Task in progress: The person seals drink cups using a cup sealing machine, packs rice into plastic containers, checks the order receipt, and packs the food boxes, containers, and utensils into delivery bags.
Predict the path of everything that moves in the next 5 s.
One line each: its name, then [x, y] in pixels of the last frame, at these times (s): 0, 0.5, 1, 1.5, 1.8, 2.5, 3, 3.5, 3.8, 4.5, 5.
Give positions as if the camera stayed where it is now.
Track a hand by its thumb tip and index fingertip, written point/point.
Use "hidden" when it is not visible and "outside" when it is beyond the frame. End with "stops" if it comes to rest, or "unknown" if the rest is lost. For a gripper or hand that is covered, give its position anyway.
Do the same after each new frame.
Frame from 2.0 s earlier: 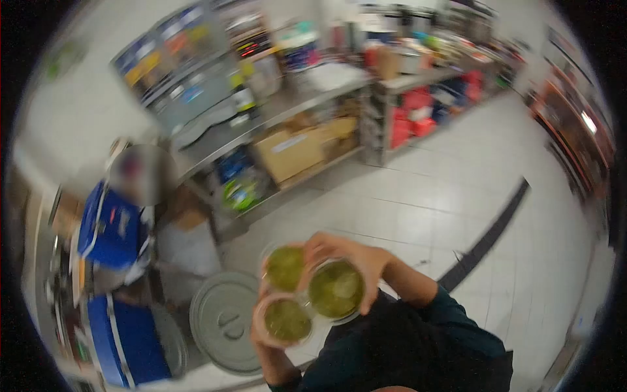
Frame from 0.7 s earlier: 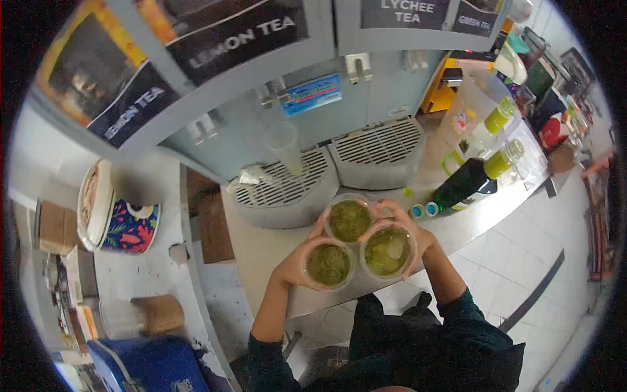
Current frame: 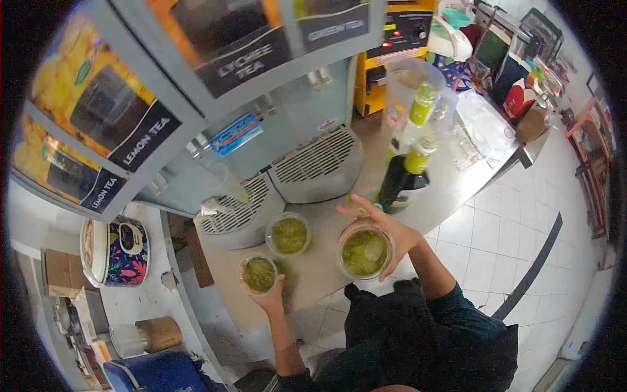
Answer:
plastic cup of green drink: [364, 252] [531, 181] [555, 151] [558, 144] [549, 141] [532, 70] [441, 56] [420, 78] [451, 32] hidden hidden
translucent plastic pitcher: [413, 93] [413, 93] [438, 103] [488, 102] stops
cup sealer's sliding metal tray: hidden hidden hidden [401, 68] [401, 68] [424, 87] [426, 95] [423, 96] [405, 75] [446, 42] [446, 42]
left hand: [284, 275]/[243, 268] [446, 237]/[435, 224] [475, 125]/[466, 125] [501, 129]/[495, 127] [450, 136]/[437, 130] [435, 110]/[427, 113] [438, 120]/[431, 121] [439, 120]/[428, 120] [416, 90]/[410, 93] outside outside
right hand: [383, 280]/[354, 195] [532, 212]/[515, 139] [557, 173]/[543, 122] [560, 166]/[548, 115] [551, 164]/[534, 107] [532, 86]/[510, 36] [444, 67]/[428, 29] [430, 92]/[408, 61] [476, 35]/[463, 26] outside outside

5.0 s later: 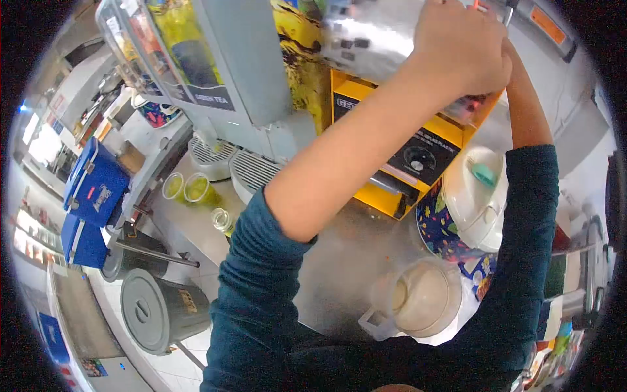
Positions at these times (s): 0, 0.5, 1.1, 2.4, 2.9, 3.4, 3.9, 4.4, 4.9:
cup sealer's lever with black grip: [509, 12] [507, 13] [540, 28] [526, 286] [505, 260] [508, 250] [510, 253] [541, 126] hidden
left hand: [496, 52]/[493, 33] [489, 92]/[487, 84] [485, 93]/[487, 87] [492, 100]/[491, 87] [487, 102]/[486, 81] [485, 110]/[489, 80] [484, 108]/[485, 80] [483, 106]/[481, 80] unknown
right hand: [476, 7]/[480, 6] [479, 29]/[484, 16] unknown

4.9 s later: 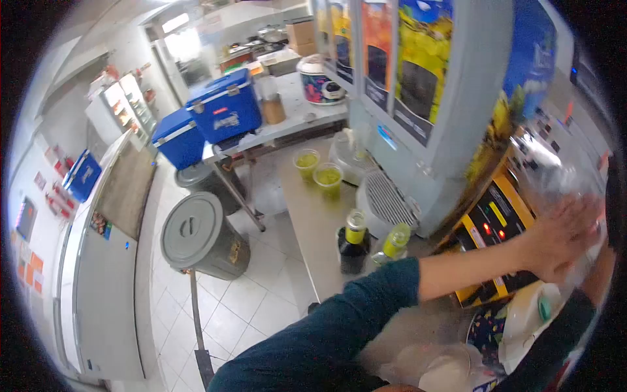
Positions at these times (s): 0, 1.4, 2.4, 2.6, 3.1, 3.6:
plastic cup of green drink: hidden [456, 276] [383, 318] [374, 319] [376, 314] [388, 316]
plastic cup of green drink: [328, 180] [328, 180] [328, 180] [328, 180] [331, 171] [437, 250]

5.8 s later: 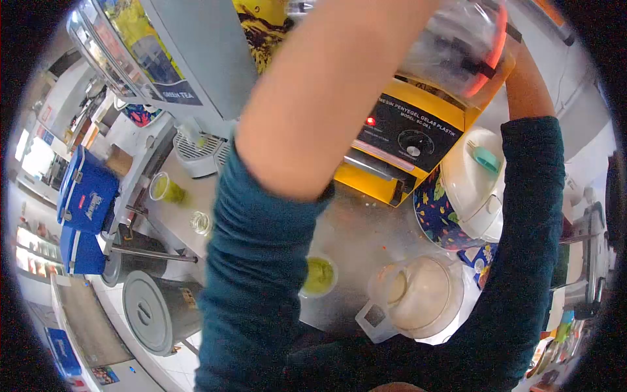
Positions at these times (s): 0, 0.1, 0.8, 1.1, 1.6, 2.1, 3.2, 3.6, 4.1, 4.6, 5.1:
cup sealer's lever with black grip: hidden hidden hidden hidden hidden [530, 246] [526, 239] [524, 233] [529, 254] [518, 274] hidden

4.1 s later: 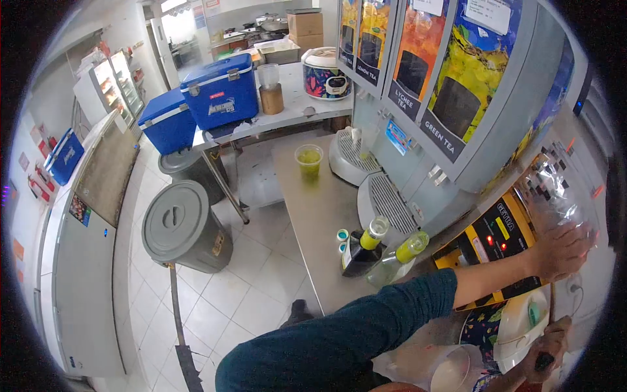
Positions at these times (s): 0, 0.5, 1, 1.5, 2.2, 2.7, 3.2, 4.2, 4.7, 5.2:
plastic cup of green drink: hidden hidden hidden hidden [450, 281] [453, 282] [453, 283] [424, 346] [364, 359] [372, 356]
cup sealer's sliding metal tray: [459, 270] [459, 270] [459, 270] [466, 269] [444, 289] stops
cup sealer's lever with black grip: [547, 348] [552, 313] hidden hidden hidden hidden hidden hidden hidden hidden
left hand: [573, 266]/[578, 256] [573, 265]/[575, 261] [570, 273]/[581, 258] [472, 273]/[470, 275] [419, 296]/[420, 299] [406, 292]/[414, 285] [424, 288]/[433, 286] [330, 296]/[344, 294] [310, 168]/[326, 147] [308, 166]/[336, 137]
right hand: [547, 358]/[542, 348] [582, 311]/[572, 314] unknown

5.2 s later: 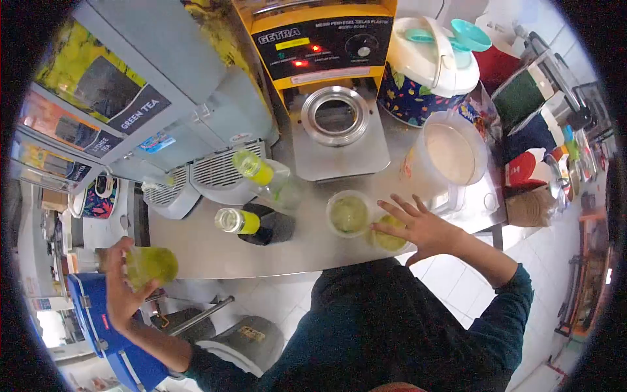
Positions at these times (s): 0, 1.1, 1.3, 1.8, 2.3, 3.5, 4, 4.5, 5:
plastic cup of green drink: [150, 267] [343, 106] [326, 114] [341, 112] stops
translucent plastic pitcher: [444, 157] [456, 142] [473, 138] [84, 218] [114, 234] [91, 242] stops
clear bottle with yellow-green neck: [269, 180] [269, 180] [269, 180] [269, 180] hidden [275, 165] [74, 258] [91, 223] [90, 232]
left hand: [157, 284]/[130, 242] [368, 132]/[340, 93] [382, 139]/[352, 96] [168, 345]/[155, 332] [178, 349]/[177, 345] [238, 192]/[235, 152] [67, 281]/[61, 274] [81, 218]/[74, 221] [65, 237]/[57, 250]
right hand: [411, 262]/[376, 226] [471, 158]/[499, 139] [496, 144]/[513, 125] [55, 224]/[27, 197] [99, 237]/[93, 231] [166, 354]/[156, 355] [235, 256]/[238, 256] [239, 265]/[227, 249] [213, 246]/[204, 234]

